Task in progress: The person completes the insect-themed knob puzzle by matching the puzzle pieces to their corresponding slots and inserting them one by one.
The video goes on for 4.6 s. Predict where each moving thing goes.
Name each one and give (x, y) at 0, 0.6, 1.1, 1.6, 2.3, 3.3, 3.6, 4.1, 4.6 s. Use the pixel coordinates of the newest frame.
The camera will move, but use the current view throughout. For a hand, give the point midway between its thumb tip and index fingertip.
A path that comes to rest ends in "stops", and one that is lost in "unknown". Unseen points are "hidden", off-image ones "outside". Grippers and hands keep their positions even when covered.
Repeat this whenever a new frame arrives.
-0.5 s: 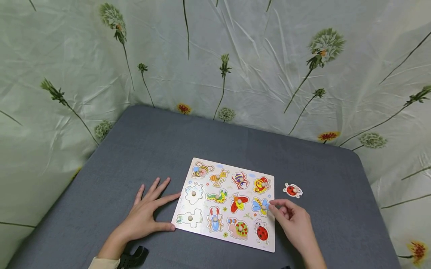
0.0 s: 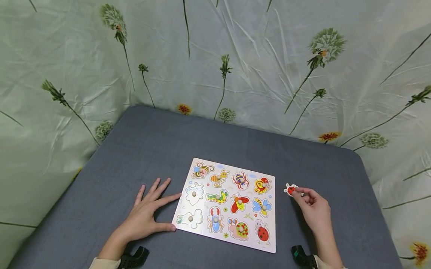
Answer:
red ladybug puzzle piece: (292, 191) (292, 191) (293, 193) (292, 203) (292, 204) (292, 207) (292, 209) (275, 229) (265, 234)
right hand: (294, 192) (296, 193) (297, 195) (293, 204) (291, 203) (289, 206) (289, 209) (275, 228) (263, 235)

